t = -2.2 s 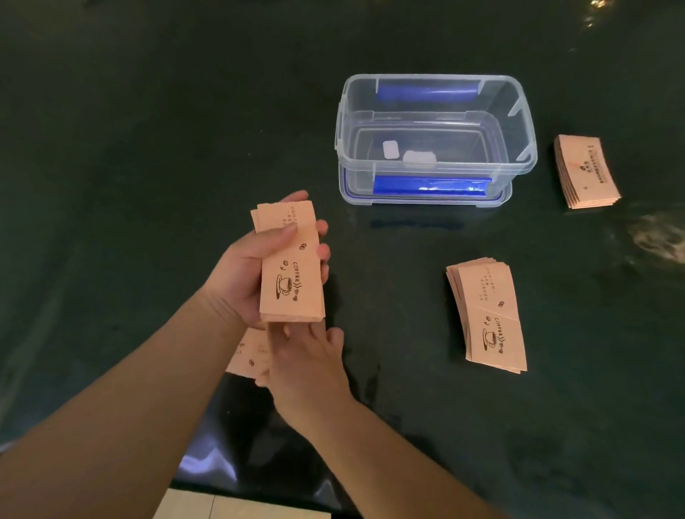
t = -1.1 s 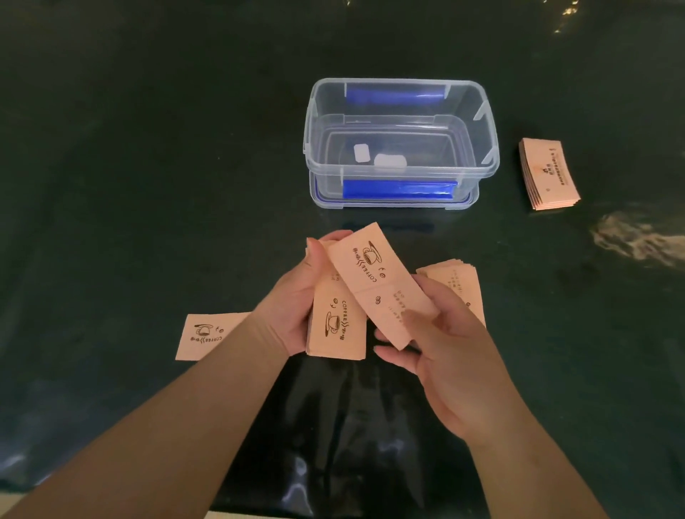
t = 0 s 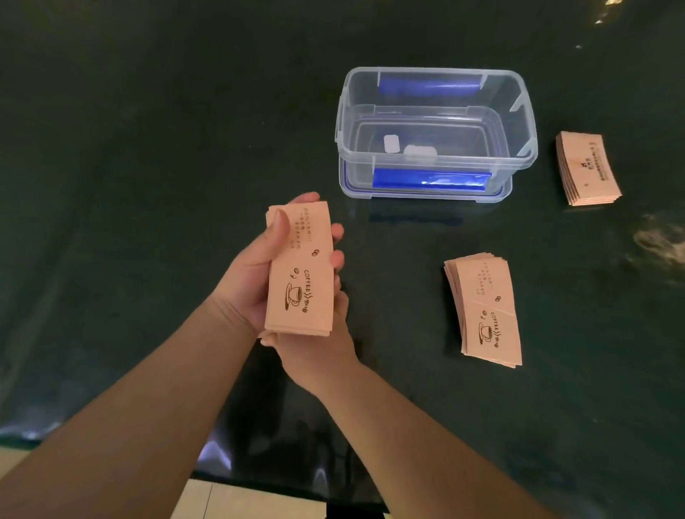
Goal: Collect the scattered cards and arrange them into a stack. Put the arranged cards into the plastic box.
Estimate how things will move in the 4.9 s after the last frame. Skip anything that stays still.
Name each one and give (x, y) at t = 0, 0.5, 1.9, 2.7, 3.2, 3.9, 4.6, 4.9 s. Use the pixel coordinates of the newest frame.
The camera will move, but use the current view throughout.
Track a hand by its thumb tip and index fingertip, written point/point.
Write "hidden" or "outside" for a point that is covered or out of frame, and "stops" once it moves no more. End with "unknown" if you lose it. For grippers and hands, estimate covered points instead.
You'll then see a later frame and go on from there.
stack of tan printed cards: (299, 269) (332, 260) (513, 305) (479, 302) (507, 301) (506, 227) (488, 223) (464, 243)
tan coffee-print card: (355, 284) (437, 261) hidden hidden hidden hidden hidden hidden
small pile of tan logo cards: (588, 168) (588, 168) (588, 168) (588, 168) (588, 168) (579, 167) (601, 196) (542, 263)
left hand: (297, 220)/(325, 204) (323, 203)/(348, 197) (529, 279)/(512, 257) (505, 294)/(472, 279) (533, 292)/(496, 266) (537, 209)/(513, 199) (516, 210)/(493, 197) (481, 233)/(468, 222)
right hand: (264, 329)/(275, 271) (424, 302)/(424, 285) (539, 298)/(510, 299) (503, 294)/(499, 271) (519, 297)/(505, 266) (571, 170)/(600, 176) (590, 215)/(587, 203) (527, 289)/(538, 258)

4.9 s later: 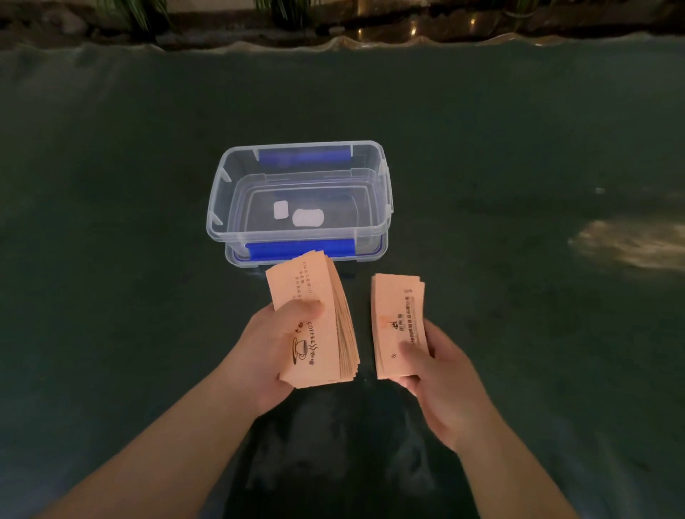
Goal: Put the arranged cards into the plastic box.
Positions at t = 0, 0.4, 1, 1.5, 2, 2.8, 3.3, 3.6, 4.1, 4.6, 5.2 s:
stack of tan printed cards: (314, 319) (282, 330) (276, 344) (294, 334) (305, 327) (345, 337) (313, 347) (327, 372) (380, 360) (416, 301) (405, 322)
small pile of tan logo cards: (399, 325) (395, 328) (386, 324) (380, 332) (386, 331) (409, 356) (409, 356) (409, 356) (409, 356) (409, 356) hidden
left hand: (320, 312)/(326, 293) (285, 323)/(298, 300) (280, 337)/(293, 318) (306, 322)/(307, 303) (313, 313)/(316, 295) (366, 345)/(362, 300) (330, 308)/(369, 304) (338, 355)/(370, 332) (349, 332)/(376, 302) (397, 266)/(389, 261) (384, 295)/(362, 295)
right hand: (398, 349)/(399, 319) (415, 335)/(407, 312) (418, 314)/(413, 302) (381, 357)/(380, 297) (379, 346)/(398, 274) (320, 407)/(379, 314) (334, 358)/(338, 365) (337, 380)/(318, 357) (390, 385)/(382, 344) (435, 284)/(442, 269) (414, 307)/(425, 312)

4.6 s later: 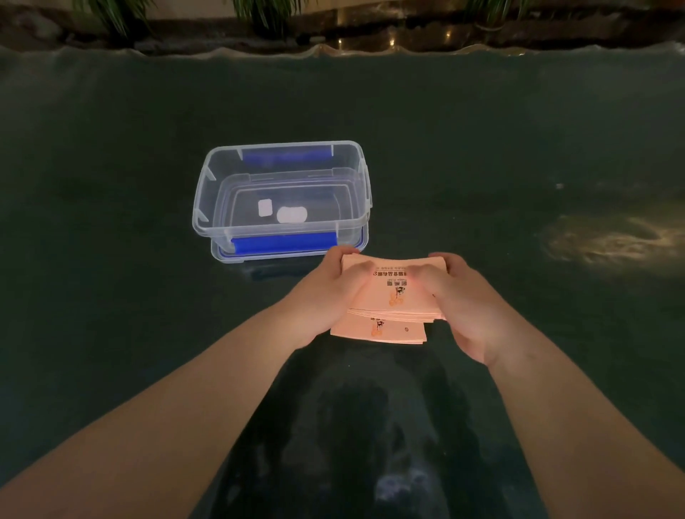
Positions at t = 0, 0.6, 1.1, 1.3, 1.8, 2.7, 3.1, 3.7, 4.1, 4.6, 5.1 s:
stack of tan printed cards: (393, 288) (384, 310) (372, 316) (351, 310) (317, 328) (315, 327) (312, 327) (314, 333) (311, 337) (294, 323) (211, 278)
left hand: (373, 255)/(367, 252) (363, 284)/(343, 287) (368, 307)/(355, 296) (354, 321)/(321, 258) (316, 371)/(294, 279) (311, 362)/(297, 293) (308, 362)/(293, 291) (306, 372)/(291, 294) (301, 375)/(286, 302) (279, 361)/(283, 301) (173, 326)/(216, 283)
right hand: (409, 270)/(416, 258) (390, 294)/(402, 300) (375, 305)/(382, 298) (344, 312)/(369, 275) (315, 372)/(339, 287) (302, 380)/(340, 289) (315, 373)/(334, 295) (308, 373)/(340, 286) (310, 373)/(339, 298) (289, 348)/(307, 292) (210, 282)/(223, 243)

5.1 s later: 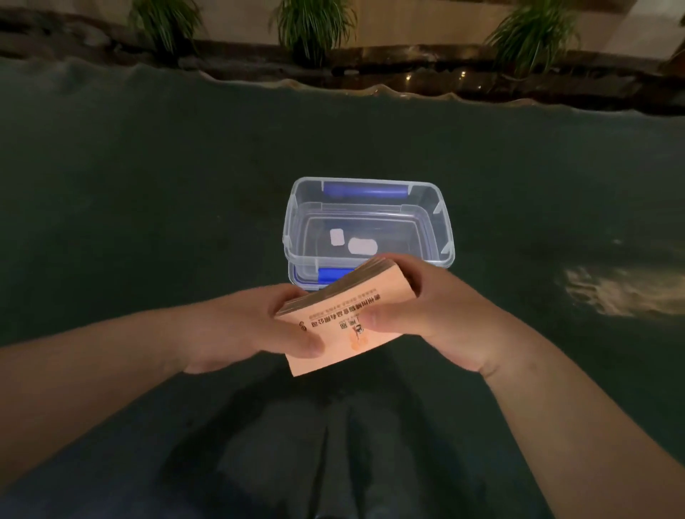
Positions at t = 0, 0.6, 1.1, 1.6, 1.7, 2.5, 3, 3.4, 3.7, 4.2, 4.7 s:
stack of tan printed cards: (346, 317) (349, 207) (352, 194) (343, 229) (341, 230) (337, 226) (346, 215) (340, 228) (345, 232) (346, 236) (333, 235)
left hand: (316, 362)/(335, 319) (344, 220)/(357, 214) (365, 203)/(363, 201) (350, 231)/(353, 225) (344, 227)/(349, 221) (341, 222)/(342, 207) (343, 201)/(346, 197) (334, 224)/(318, 206) (336, 225)/(344, 206) (339, 230)/(342, 203) (333, 250)/(324, 246)
right hand: (363, 325)/(351, 281) (359, 199)/(349, 180) (338, 175)/(351, 161) (331, 209)/(334, 210) (330, 208)/(331, 212) (337, 203)/(336, 215) (353, 195)/(352, 193) (393, 210)/(389, 207) (372, 223)/(365, 220) (363, 228)/(362, 227) (326, 220)/(327, 218)

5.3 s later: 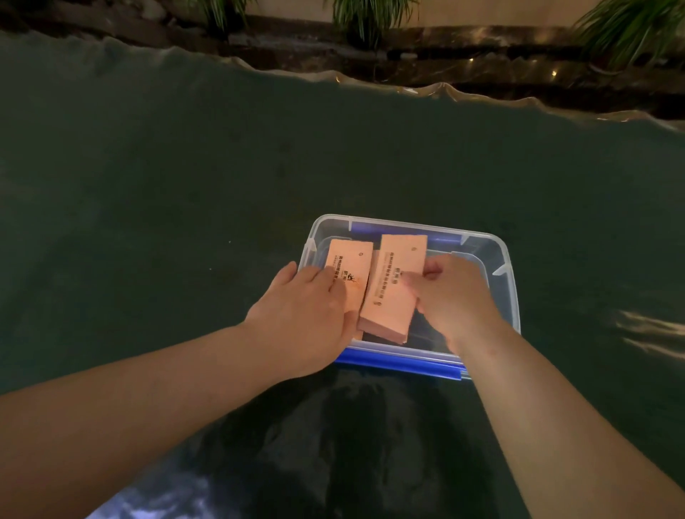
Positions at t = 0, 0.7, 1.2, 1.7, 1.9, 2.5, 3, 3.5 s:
left hand: (360, 311)/(347, 292) (368, 322)/(366, 291) (362, 327)/(351, 296) (358, 327)/(346, 295) (355, 326)/(342, 299) (324, 265)/(328, 253) (319, 292)/(313, 278) (298, 275)/(302, 275)
right hand: (400, 269)/(402, 266) (379, 275)/(384, 279) (382, 287)/(391, 281) (400, 280)/(405, 270) (388, 294)/(393, 291) (393, 272)/(390, 272) (491, 317)/(493, 305) (518, 328)/(500, 320)

